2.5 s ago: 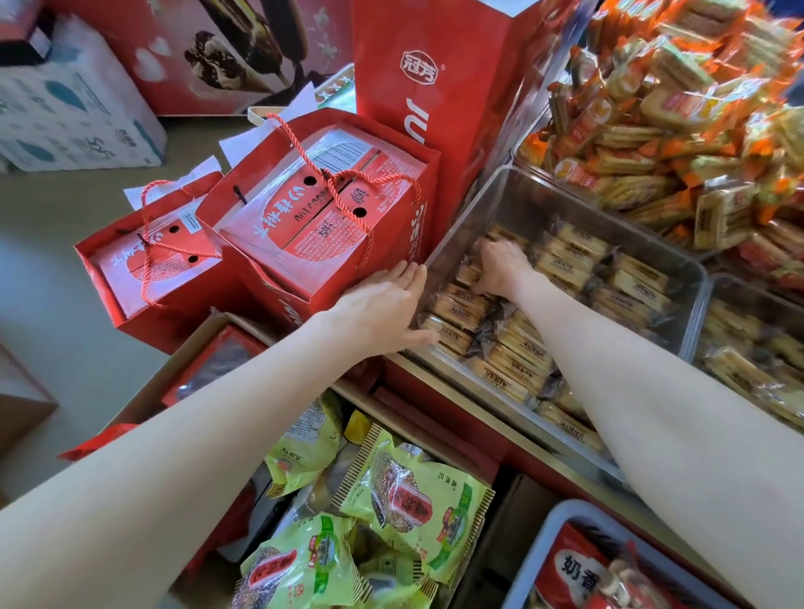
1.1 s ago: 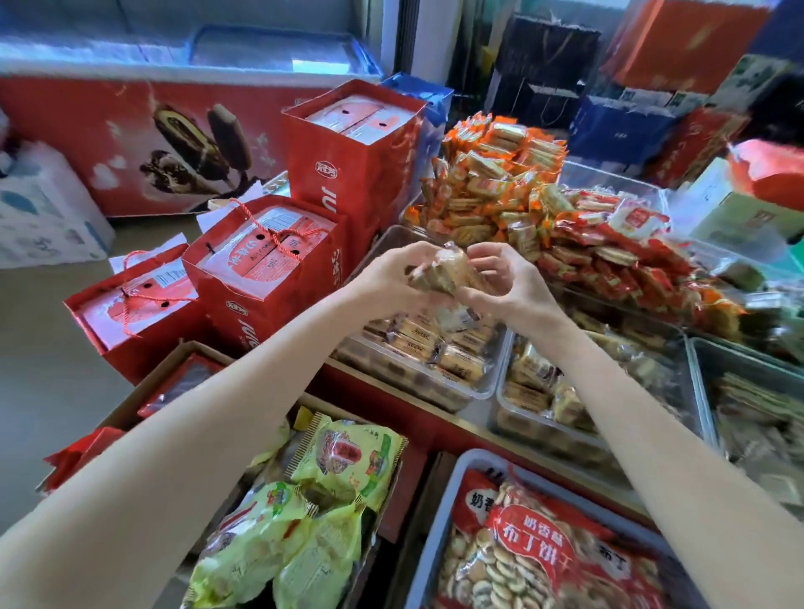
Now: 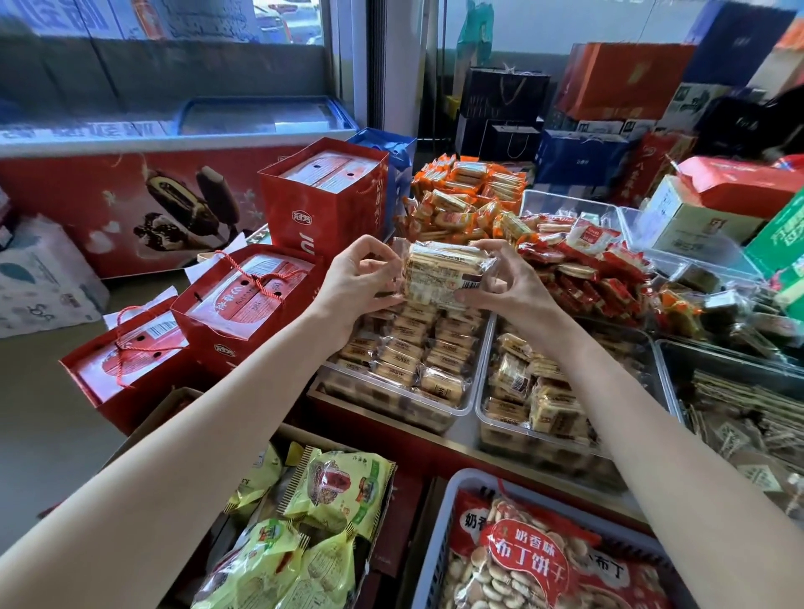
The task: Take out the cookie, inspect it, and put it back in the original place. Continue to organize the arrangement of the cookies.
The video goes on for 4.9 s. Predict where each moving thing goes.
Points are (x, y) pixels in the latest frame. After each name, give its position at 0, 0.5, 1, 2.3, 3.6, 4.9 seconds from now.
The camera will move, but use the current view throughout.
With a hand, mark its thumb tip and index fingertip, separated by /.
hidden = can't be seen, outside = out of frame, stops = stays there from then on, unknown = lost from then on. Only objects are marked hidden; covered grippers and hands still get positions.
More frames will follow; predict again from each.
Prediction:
stack of clear-wrapped cookie packs: (442, 272) (440, 284) (433, 291) (411, 262) (439, 281) (375, 311)
left hand: (404, 264)/(399, 265) (426, 315)/(432, 258) (416, 319)/(423, 270) (408, 296)/(394, 241) (395, 281)/(410, 268) (331, 317)/(336, 293)
right hand: (457, 299)/(467, 249) (446, 309)/(454, 249) (455, 255)/(452, 251) (456, 278)/(455, 269) (442, 313)/(458, 265) (374, 325)/(382, 291)

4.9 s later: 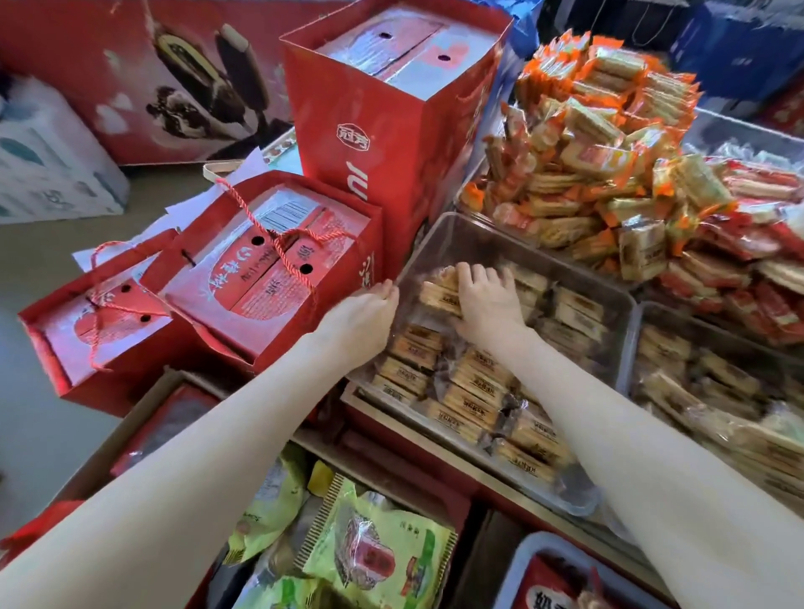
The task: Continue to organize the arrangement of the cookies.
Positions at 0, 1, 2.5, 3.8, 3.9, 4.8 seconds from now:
stack of clear-wrapped cookie packs: hidden hidden (621, 303) (793, 415) (800, 409) (763, 418)
left hand: (386, 310)/(396, 268) (370, 311)/(396, 272) (571, 289)/(568, 276) (685, 353)/(687, 298) (692, 359)/(720, 323) (701, 470)/(725, 336)
right hand: (444, 317)/(461, 265) (458, 275)/(445, 273) (658, 345)/(635, 274) outside (796, 507)/outside (770, 518)/(784, 320)

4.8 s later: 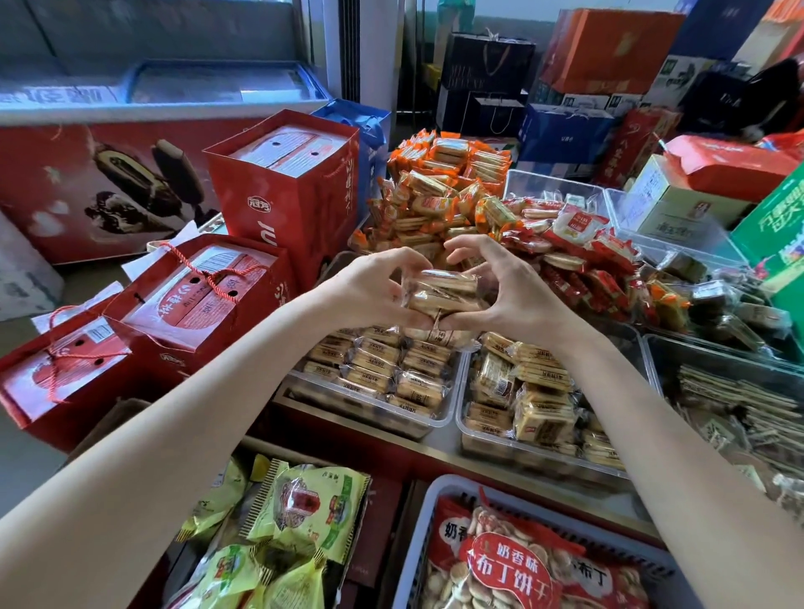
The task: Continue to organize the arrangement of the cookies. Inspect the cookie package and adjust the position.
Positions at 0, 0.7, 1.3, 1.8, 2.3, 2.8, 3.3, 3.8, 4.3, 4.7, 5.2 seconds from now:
stack of clear-wrapped cookie packs: (443, 293) (418, 294) (417, 276) (403, 275) (392, 266) (404, 262) (395, 279) (359, 293) (349, 264) (347, 290) (354, 307)
left hand: (428, 326)/(433, 265) (402, 314)/(407, 267) (400, 295)/(408, 257) (393, 297)/(387, 257) (381, 284)/(372, 245) (387, 284)/(379, 247) (385, 299)/(376, 248) (346, 317)/(340, 271) (289, 316)/(290, 283) (299, 331)/(299, 296) (294, 341)/(301, 298)
right hand: (435, 325)/(440, 248) (450, 280)/(448, 274) (451, 288)/(458, 285) (447, 295)/(441, 284) (458, 300)/(458, 296) (450, 278)/(458, 281) (423, 279)/(424, 271) (387, 290)/(387, 273) (350, 284)/(363, 248) (359, 298)/(355, 276) (368, 305)/(360, 306)

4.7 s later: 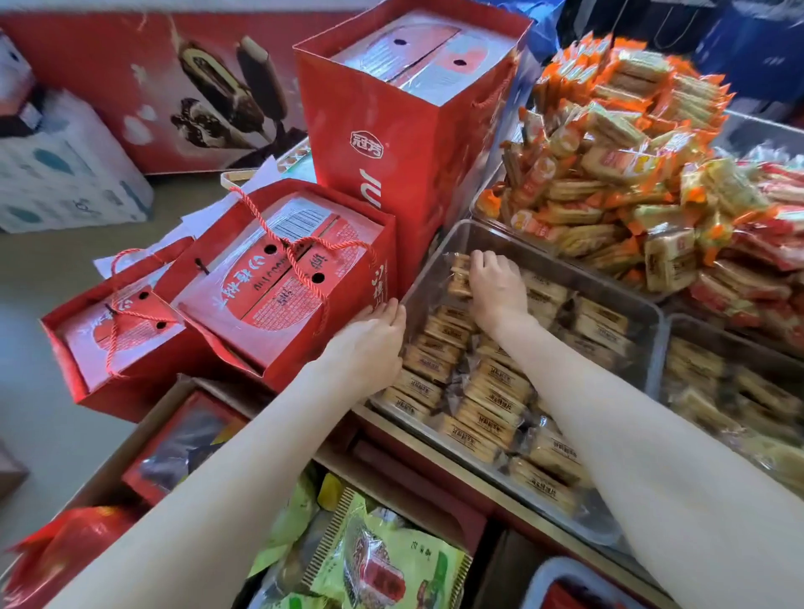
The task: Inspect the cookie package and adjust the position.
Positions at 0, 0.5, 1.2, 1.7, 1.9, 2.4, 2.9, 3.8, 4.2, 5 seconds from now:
stack of clear-wrapped cookie packs: (462, 276) (465, 297) (465, 297) (465, 297) (465, 297) (465, 297) (465, 297) hidden hidden hidden
stack of clear-wrapped cookie packs: outside outside outside outside (801, 476) outside outside (461, 307) (435, 312) (440, 303)
stack of clear-wrapped cookie packs: outside outside outside outside outside outside (761, 484) (422, 379) stops
left hand: (400, 340)/(405, 287) (391, 351)/(406, 289) (405, 365)/(417, 321) (664, 478)/(683, 433) (702, 493)/(714, 441) outside (709, 502)/(709, 417) (392, 367)/(417, 341) (425, 396)/(429, 363) (436, 412)/(426, 384)
right hand: (479, 292)/(478, 259) (490, 303)/(474, 299) (510, 375)/(484, 353) outside/(799, 438) (793, 517)/outside outside outside (453, 331)/(480, 293) (433, 340)/(449, 294) (431, 331)/(462, 290)

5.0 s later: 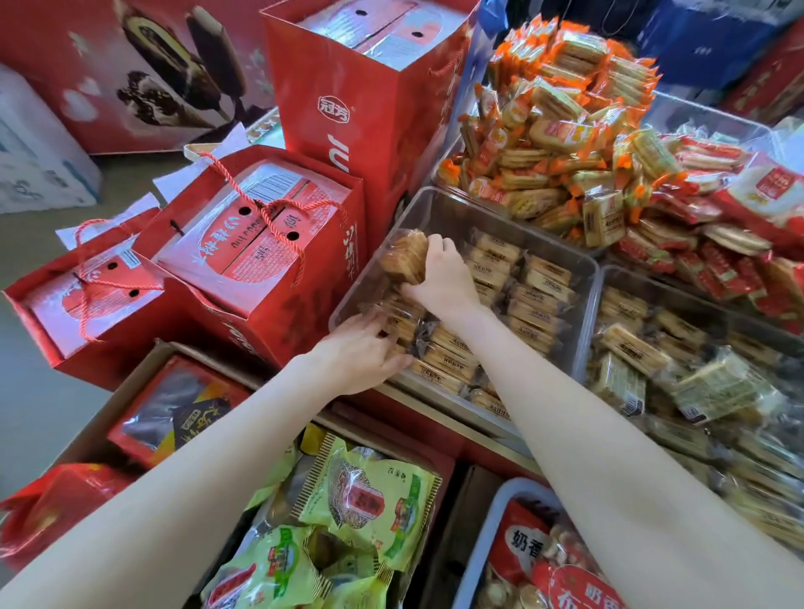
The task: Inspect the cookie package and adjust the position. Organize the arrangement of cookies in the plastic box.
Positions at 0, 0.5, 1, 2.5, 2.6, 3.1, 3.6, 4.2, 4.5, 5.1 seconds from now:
stack of clear-wrapped cookie packs: (406, 257) (396, 289) (412, 296) (412, 296) (412, 296) hidden hidden hidden hidden hidden
stack of clear-wrapped cookie packs: (394, 326) (386, 332) hidden (414, 346) (414, 346) hidden hidden hidden hidden hidden
clear-wrapped cookie pack: (636, 350) (636, 350) (636, 350) (659, 375) (652, 356) (496, 313) (419, 297) (410, 297) (411, 297) hidden
clear-wrapped cookie packs with barcode: (621, 384) (621, 384) (621, 384) (717, 426) (715, 424) (513, 358) (457, 344) (419, 245) (426, 224) (421, 257)
left hand: (406, 353)/(396, 334) (415, 358)/(390, 335) (439, 321)/(432, 316) (645, 395)/(653, 361) (632, 375)/(639, 339) (477, 319)/(499, 290) (408, 293)/(419, 257) (408, 324)/(399, 283) stops
right hand: (399, 284)/(425, 246) (388, 312)/(404, 276) (501, 319)/(474, 292) (736, 442)/(698, 364) (733, 439)/(700, 362) (504, 380)/(506, 296) (452, 374)/(457, 278) (415, 271)/(425, 208) (404, 250)/(449, 190) (402, 271)/(415, 238)

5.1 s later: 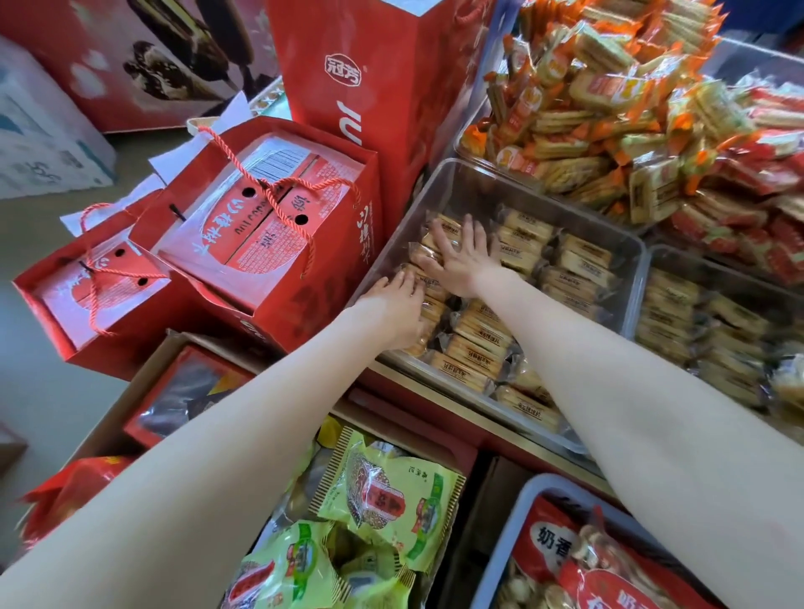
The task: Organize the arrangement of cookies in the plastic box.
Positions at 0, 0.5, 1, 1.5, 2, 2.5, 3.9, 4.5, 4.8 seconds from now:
clear-wrapped cookie pack with red logo: outside outside (743, 328) (524, 194) (453, 207) (470, 216) (470, 216) hidden hidden
single clear-wrapped cookie pack: hidden hidden hidden hidden (473, 356) (473, 356) (472, 344) (577, 275) (592, 231)
left hand: (426, 313)/(422, 270) (560, 323)/(571, 298) (559, 363)/(559, 339) (447, 277)/(451, 234) (417, 283)/(433, 244) (429, 313)/(447, 288) (416, 336)/(427, 324) (566, 244)/(567, 245) (556, 198)/(560, 211)
right hand: (421, 255)/(435, 218) (691, 308)/(687, 277) (750, 358)/(786, 324) (528, 199)/(553, 157) (474, 209)/(463, 195) (473, 339)/(470, 317) (474, 318)/(472, 322) (626, 229)/(626, 225) (673, 272)/(662, 258)

